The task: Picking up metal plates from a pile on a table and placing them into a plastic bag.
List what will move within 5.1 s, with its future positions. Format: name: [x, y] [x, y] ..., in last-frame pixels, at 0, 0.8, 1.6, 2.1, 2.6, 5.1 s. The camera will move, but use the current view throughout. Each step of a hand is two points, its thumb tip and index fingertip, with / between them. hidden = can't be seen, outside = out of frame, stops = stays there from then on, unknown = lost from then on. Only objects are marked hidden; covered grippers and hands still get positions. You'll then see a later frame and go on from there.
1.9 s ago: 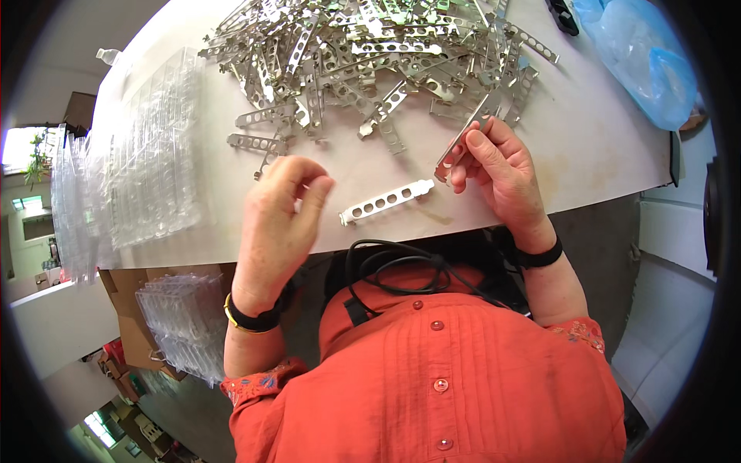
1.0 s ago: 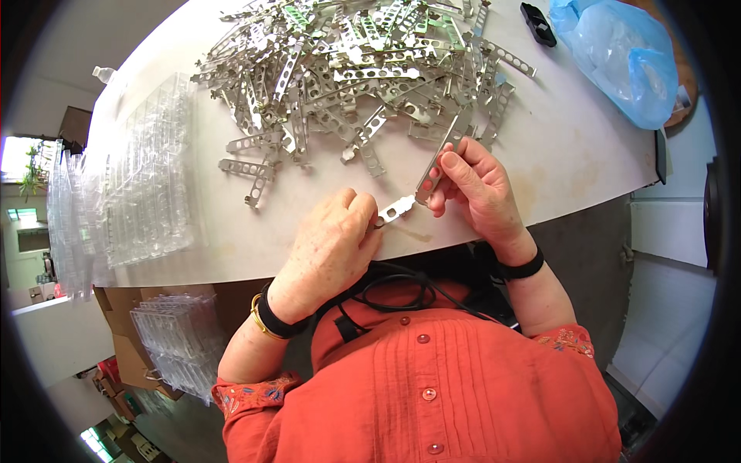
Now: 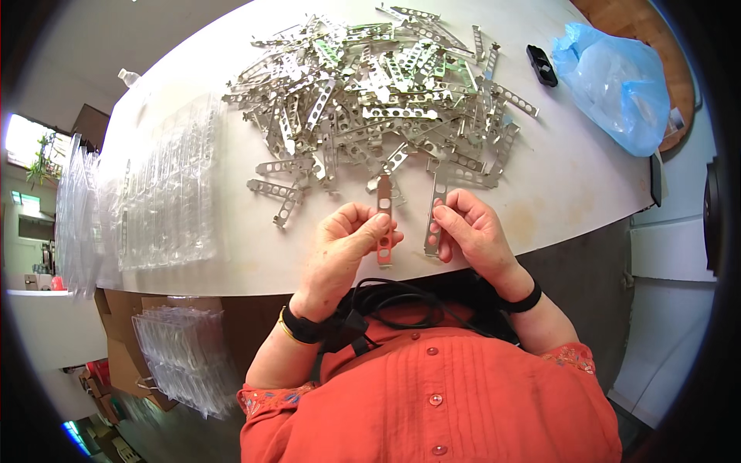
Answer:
perforated metal plate: [438, 211] [420, 227] [412, 231] stops
right hand: [441, 207]/[438, 217] [420, 224]/[421, 233] [415, 230]/[415, 239] unknown

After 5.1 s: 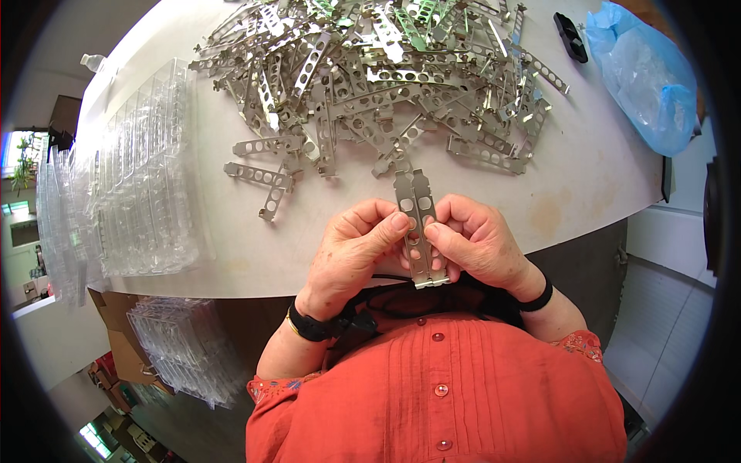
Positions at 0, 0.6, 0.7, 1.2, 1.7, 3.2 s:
perforated metal plate: [430, 226] [421, 228] [418, 233] [415, 229] [414, 222] [436, 221]
left hand: [397, 216]/[407, 220] [389, 220]/[409, 216] [395, 222]/[411, 221] [402, 218]/[413, 218] [408, 221]/[407, 218] [396, 200]/[403, 212]
right hand: [430, 227]/[433, 236] [426, 229]/[421, 235] [420, 232]/[412, 239] [426, 237]/[430, 244] [421, 242]/[427, 239] [439, 220]/[448, 220]

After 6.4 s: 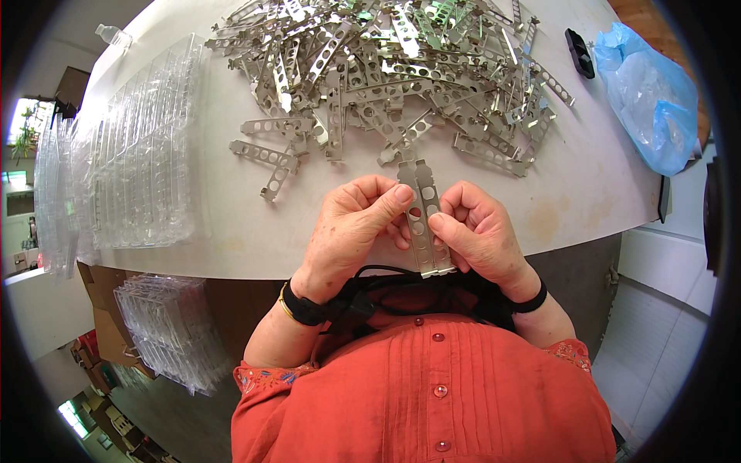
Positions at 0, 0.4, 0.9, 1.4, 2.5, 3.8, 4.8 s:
perforated metal plate: [416, 221] [413, 219] [399, 223] [405, 214] [414, 210] [414, 217] [428, 212]
perforated metal plate: [434, 218] [438, 213] [444, 205] [445, 203] [430, 208] [423, 211] [435, 209]
left hand: [403, 189]/[409, 198] [397, 185]/[402, 197] [380, 183]/[384, 197] [402, 189]/[401, 187] [407, 182]/[404, 174] [417, 190]/[414, 181] [431, 210]/[429, 206]
right hand: [436, 217]/[446, 219] [440, 214]/[447, 216] [451, 204]/[453, 208] [453, 203]/[453, 205] [439, 208]/[439, 213] [427, 218]/[433, 216] [446, 206]/[441, 193]

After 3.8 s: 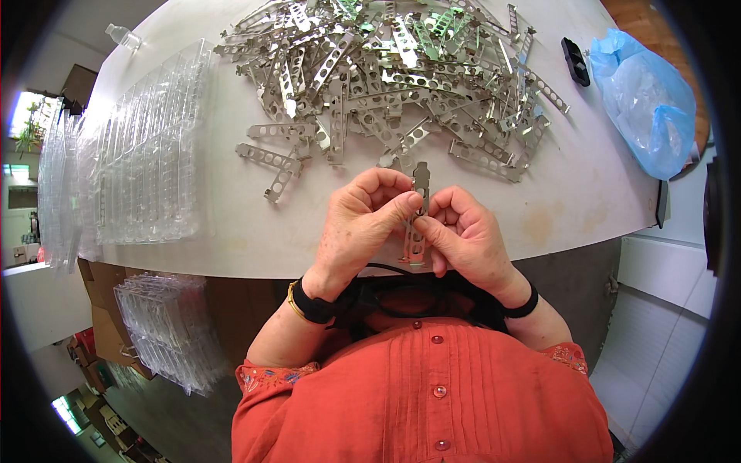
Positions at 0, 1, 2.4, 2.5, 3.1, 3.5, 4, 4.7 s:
perforated metal plate: [411, 220] [424, 215] [435, 206] [435, 205] [411, 207] [405, 211] [401, 211] [407, 212]
perforated metal plate: [419, 214] [431, 212] [433, 211] [433, 210] [410, 212] [405, 215] [401, 215] [407, 216]
left hand: [414, 194]/[411, 185] [427, 213]/[426, 209] [392, 244]/[389, 213] [392, 244]/[389, 214] [367, 234]/[361, 206] [353, 232]/[357, 205] [349, 232]/[352, 206] [353, 234]/[353, 214]
right hand: [423, 221]/[429, 219] [441, 209]/[437, 196] [479, 185]/[472, 175] [479, 185]/[471, 175] [460, 203]/[455, 190] [449, 211]/[447, 196] stops

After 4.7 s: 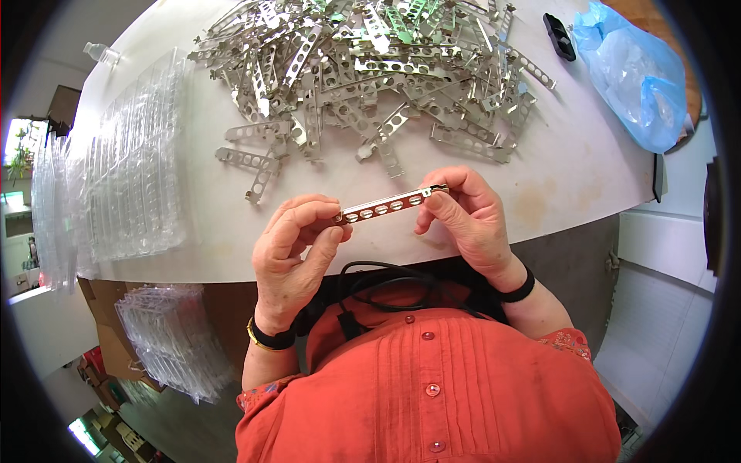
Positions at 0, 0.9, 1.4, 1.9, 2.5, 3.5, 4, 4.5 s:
perforated metal plate: [390, 203] [369, 212] stops
perforated metal plate: [390, 207] [371, 215] stops
left hand: [337, 230]/[334, 209] [320, 228]/[313, 202] [326, 227]/[337, 210] [332, 224]/[337, 210] [334, 226]/[333, 193] stops
right hand: [434, 200]/[429, 189] [420, 214]/[421, 204] stops

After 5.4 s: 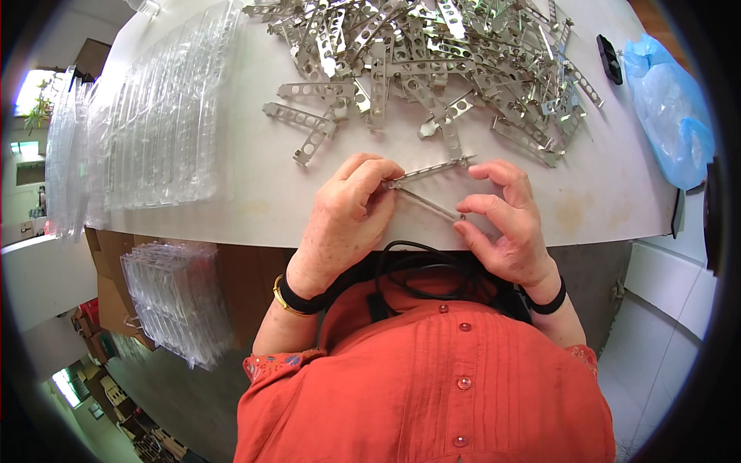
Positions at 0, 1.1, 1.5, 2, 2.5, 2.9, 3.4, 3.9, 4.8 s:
perforated metal plate: [428, 170] [427, 202] [430, 207] [435, 209] [435, 207] [440, 211] [438, 206] [435, 208] [441, 209]
perforated metal plate: [428, 204] [450, 210] [454, 213] [450, 211] [448, 209] stops
left hand: [387, 189]/[396, 172] [390, 192]/[401, 191] [394, 198]/[408, 198] [391, 196]/[408, 193] [394, 189]/[408, 189] [399, 200]/[415, 201] [411, 212]/[414, 199] [391, 212]/[394, 195] [399, 214]/[402, 200]
right hand: [464, 225]/[470, 207] [490, 210]/[488, 204] [492, 216]/[488, 211] [493, 215]/[495, 210] [494, 213]/[496, 210] [490, 204]/[494, 197] [487, 207]/[488, 200] [492, 220]/[493, 191] [488, 223]/[496, 201]

